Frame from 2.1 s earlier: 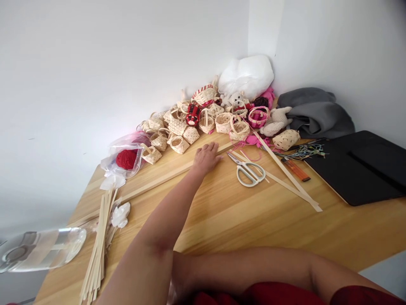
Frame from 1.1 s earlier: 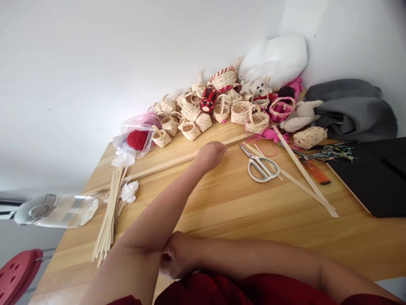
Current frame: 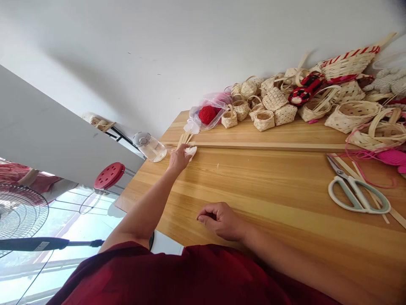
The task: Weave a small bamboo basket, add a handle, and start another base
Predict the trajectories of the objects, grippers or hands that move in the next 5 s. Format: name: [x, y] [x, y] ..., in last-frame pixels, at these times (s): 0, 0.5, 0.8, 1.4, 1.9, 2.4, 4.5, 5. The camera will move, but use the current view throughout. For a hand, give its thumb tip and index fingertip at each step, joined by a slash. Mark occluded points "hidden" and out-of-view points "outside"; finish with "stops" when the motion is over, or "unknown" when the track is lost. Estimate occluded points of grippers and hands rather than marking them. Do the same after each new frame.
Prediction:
crumpled white tissue: [191, 152] [231, 152] [268, 169] [270, 161] [219, 152] [243, 194] [190, 152] [190, 152]
left hand: [190, 156]/[189, 148] [227, 159]/[230, 155] [256, 171]/[260, 169] [259, 164]/[267, 158] [217, 159]/[221, 158] [228, 197]/[240, 195] unknown
right hand: [200, 220]/[199, 225] [199, 220]/[199, 225] [200, 220]/[200, 225] [199, 222]/[199, 225] [199, 222]/[199, 226] [194, 249]/[194, 255] [244, 216]/[242, 215] outside

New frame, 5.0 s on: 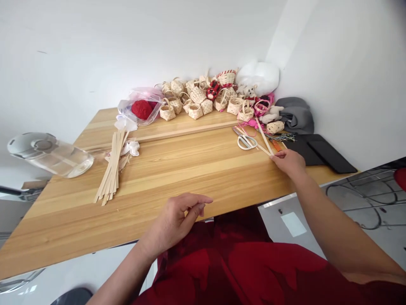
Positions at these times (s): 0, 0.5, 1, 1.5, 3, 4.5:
flat bamboo strip: [265, 138] [266, 143] [278, 156] [299, 182] [184, 143] [189, 141]
flat bamboo strip: [259, 146] [259, 146] [274, 159] [300, 183] [179, 149] [184, 147]
left hand: [202, 199]/[212, 196] [184, 218]/[191, 214] [185, 219]/[191, 216] [187, 218]/[192, 215] [192, 145]/[189, 152] [190, 146]/[189, 146]
right hand: [271, 157]/[275, 158] [271, 157]/[275, 159] [287, 174]/[298, 180] [303, 194]/[311, 201] [192, 155]/[195, 155] [194, 148]/[196, 154]

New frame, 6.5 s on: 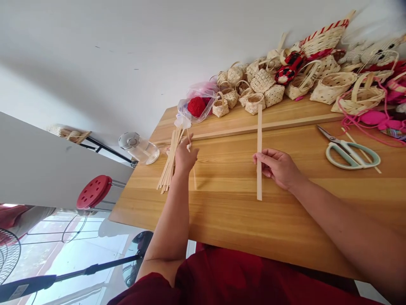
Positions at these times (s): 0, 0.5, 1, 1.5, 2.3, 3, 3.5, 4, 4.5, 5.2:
flat bamboo strip: [259, 152] [244, 157] [244, 157] [246, 158] [247, 161] [248, 167] [250, 171] [252, 173] [254, 168] [260, 178]
flat bamboo strip: [192, 158] [234, 165] [234, 165] [236, 164] [235, 166] [235, 167] [235, 167] [235, 168] [238, 163] [245, 176]
left hand: [198, 148]/[194, 137] [250, 155]/[244, 160] [249, 156]/[243, 160] [248, 158]/[248, 160] [249, 156]/[246, 161] [250, 157]/[243, 160] [250, 157]/[243, 161] [248, 155]/[243, 161] [249, 160]/[248, 155] [245, 173]/[240, 150]
right hand: [252, 154]/[254, 160] [243, 165]/[252, 175] [242, 168]/[249, 179] [246, 165]/[248, 170] [244, 163]/[251, 170] [244, 169]/[255, 176] [245, 166]/[253, 173] [245, 164]/[253, 171] [248, 159]/[253, 164] [253, 169]/[257, 168]

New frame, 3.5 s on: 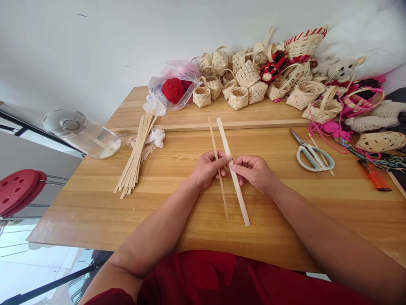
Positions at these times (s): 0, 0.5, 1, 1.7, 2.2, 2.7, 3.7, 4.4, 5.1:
flat bamboo strip: [233, 172] [235, 174] [238, 169] [241, 179] [240, 181] [236, 177] [233, 179] [238, 183] [238, 183]
flat bamboo strip: [218, 168] [218, 168] [222, 163] [226, 176] [226, 177] stops
small bunch of bamboo strips: hidden hidden hidden hidden hidden hidden hidden [137, 140] [140, 149]
left hand: [236, 157]/[227, 160] [234, 155]/[227, 160] [234, 160]/[231, 154] [226, 172]/[223, 147] [227, 171]/[232, 158] [227, 171]/[229, 157] [232, 171]/[232, 156] [149, 150]/[138, 144] [135, 151]/[133, 149]
right hand: [228, 166]/[236, 174] [229, 165]/[236, 172] [233, 159]/[237, 165] [234, 168]/[239, 168] [237, 168]/[235, 161] [233, 167]/[231, 157] [234, 165]/[232, 157] [235, 162]/[235, 155] [244, 159]/[243, 156]

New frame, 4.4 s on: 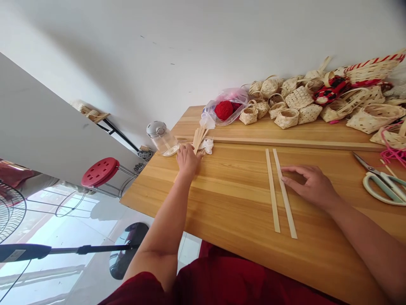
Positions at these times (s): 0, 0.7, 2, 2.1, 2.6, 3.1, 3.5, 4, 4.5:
small bunch of bamboo strips: [195, 146] [194, 153] [228, 154] [251, 161] [268, 169] [270, 174] [271, 177] [271, 172] [267, 171]
flat bamboo strip: hidden hidden hidden hidden [302, 168] [293, 177] [295, 176] [288, 177] [286, 176]
left hand: [202, 154]/[195, 149] [191, 154]/[189, 152] [236, 156]/[230, 158] [261, 166]/[252, 166] [281, 175]/[272, 172] [298, 194]/[281, 184] [294, 190]/[280, 184] [294, 195]/[277, 181] [290, 190]/[273, 179]
right hand: [283, 177]/[282, 171] [295, 174]/[293, 173] [302, 166]/[300, 170] [298, 166]/[295, 170] [300, 170]/[292, 176] [292, 174]/[286, 179] [292, 178]/[291, 182] [288, 179]/[286, 182] [289, 178]/[291, 183]

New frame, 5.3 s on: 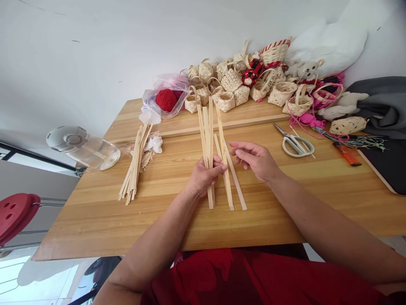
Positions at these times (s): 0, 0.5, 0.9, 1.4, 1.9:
flat bamboo strip: [225, 158] [246, 163] [245, 167] [245, 168] [244, 173]
left hand: [230, 168]/[219, 161] [218, 153]/[219, 160] [220, 158]/[218, 155] [224, 162]/[216, 161] [234, 172]/[224, 165]
right hand: [233, 151]/[229, 149] [239, 159]/[246, 162] [242, 162]/[247, 167] [241, 161]/[243, 158] [227, 162]/[233, 164]

